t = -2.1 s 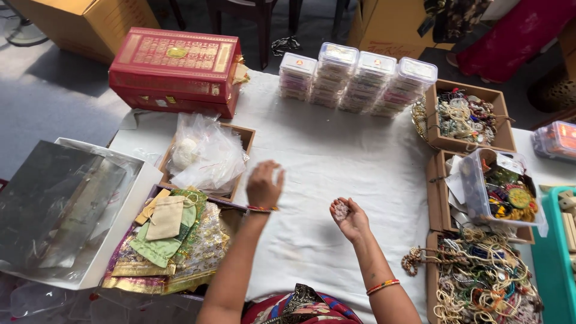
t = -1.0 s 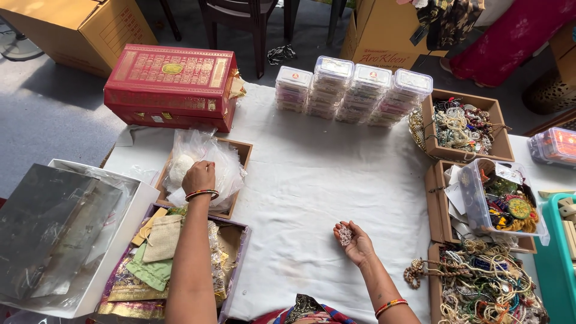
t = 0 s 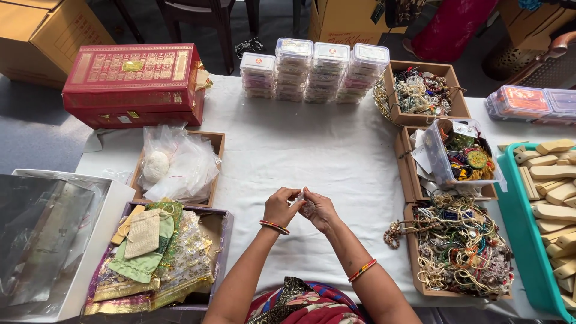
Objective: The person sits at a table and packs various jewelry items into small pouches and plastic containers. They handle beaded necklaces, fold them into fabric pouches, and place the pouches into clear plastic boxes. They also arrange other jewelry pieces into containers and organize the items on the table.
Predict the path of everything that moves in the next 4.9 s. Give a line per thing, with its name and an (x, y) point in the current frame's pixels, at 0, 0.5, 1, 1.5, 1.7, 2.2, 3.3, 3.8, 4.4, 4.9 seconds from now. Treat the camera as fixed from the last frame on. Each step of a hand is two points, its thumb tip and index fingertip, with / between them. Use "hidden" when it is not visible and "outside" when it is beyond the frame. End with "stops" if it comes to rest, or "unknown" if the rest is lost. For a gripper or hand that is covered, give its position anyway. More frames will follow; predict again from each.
small clear plastic bag: (298, 199) (296, 202) (294, 203) (294, 201) (297, 204) (299, 204) (294, 187) (311, 189) (312, 198) (318, 203)
beige fabric drawstring pouch: (143, 233) (143, 233) (143, 233) (143, 233) (143, 233) (143, 233) (143, 233) (143, 233) (150, 227) (291, 197)
left hand: (303, 199)/(300, 192) (295, 199)/(293, 200) (292, 199)/(293, 200) (289, 195)/(288, 197) (295, 197)/(290, 198) (304, 211)/(302, 190) (298, 196)/(287, 162) (299, 189)/(291, 179) (156, 229)/(144, 224) (270, 205)/(274, 203)
right hand: (305, 189)/(303, 194) (300, 194)/(301, 201) (299, 200)/(300, 202) (299, 201)/(300, 205) (299, 200)/(302, 203) (299, 198)/(304, 197) (301, 186)/(292, 179) (312, 189)/(310, 184) (318, 199)/(318, 197) (321, 202)/(326, 203)

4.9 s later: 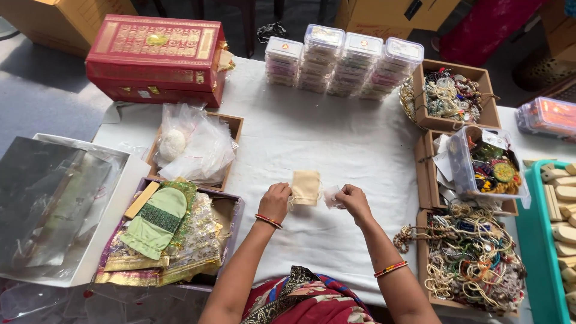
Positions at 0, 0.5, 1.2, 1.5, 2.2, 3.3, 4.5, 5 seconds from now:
small clear plastic bag: (332, 197) (323, 217) (317, 205) (312, 201) hidden hidden hidden hidden
left hand: (285, 194)/(289, 192) (305, 193)/(307, 190) (307, 199)/(314, 193) (304, 197)/(303, 189) (302, 196)/(302, 190) (305, 194)/(306, 190) (305, 196)/(306, 190) (306, 199)/(307, 194)
right hand: (336, 197)/(340, 198) (329, 216)/(324, 206) (323, 199)/(327, 199) (315, 196)/(323, 193) (316, 196)/(320, 187) (320, 195)/(323, 189) (320, 197)/(322, 192) (318, 197)/(321, 185)

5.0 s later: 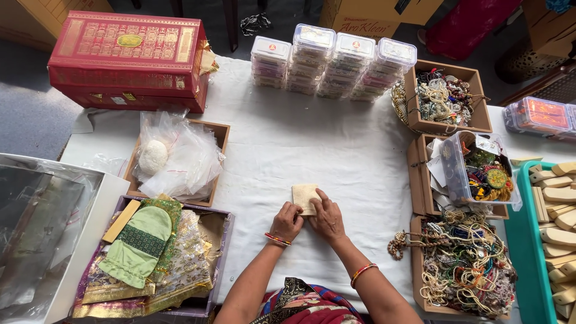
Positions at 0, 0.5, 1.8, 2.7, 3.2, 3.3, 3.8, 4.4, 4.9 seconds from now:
left hand: (299, 215)/(300, 210) (300, 216)/(299, 212) (303, 201)/(301, 200) (304, 214)/(303, 210) (307, 211)/(305, 199) (306, 211)/(307, 202) (308, 214)/(305, 208) (301, 218)/(297, 198) (296, 211)/(296, 203)
right hand: (311, 212)/(313, 200) (302, 219)/(299, 199) (309, 211)/(309, 206) (316, 210)/(318, 209) (309, 210)/(310, 207) (310, 215)/(312, 209) (316, 214)/(314, 209) stops

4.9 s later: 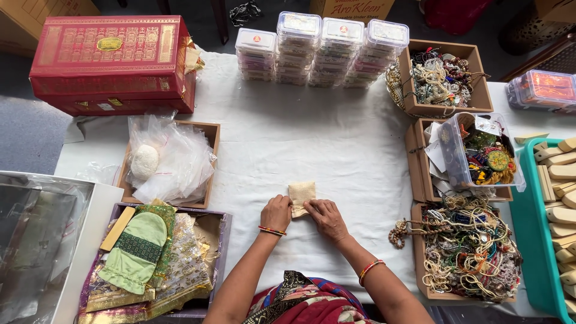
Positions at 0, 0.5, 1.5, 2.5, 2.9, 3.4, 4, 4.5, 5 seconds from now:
beige fabric drawstring pouch: (301, 197) (304, 193) (300, 201) (340, 223) (330, 219) (329, 218) (328, 219) (318, 219) (306, 203)
clear plastic box with hinged lid: hidden hidden hidden hidden hidden outside outside (213, 276) (292, 205)
left hand: (290, 207)/(290, 199) (303, 202)/(301, 202) (299, 201)/(290, 195) outside outside outside outside (193, 283)/(163, 246) (297, 225)/(260, 197)
right hand: (312, 213)/(306, 201) (310, 213)/(305, 207) (307, 208)/(310, 198) (346, 222)/(341, 219) (335, 218)/(330, 214) (334, 217)/(330, 213) (334, 217)/(330, 214) (323, 219)/(325, 203) (313, 214)/(307, 203)

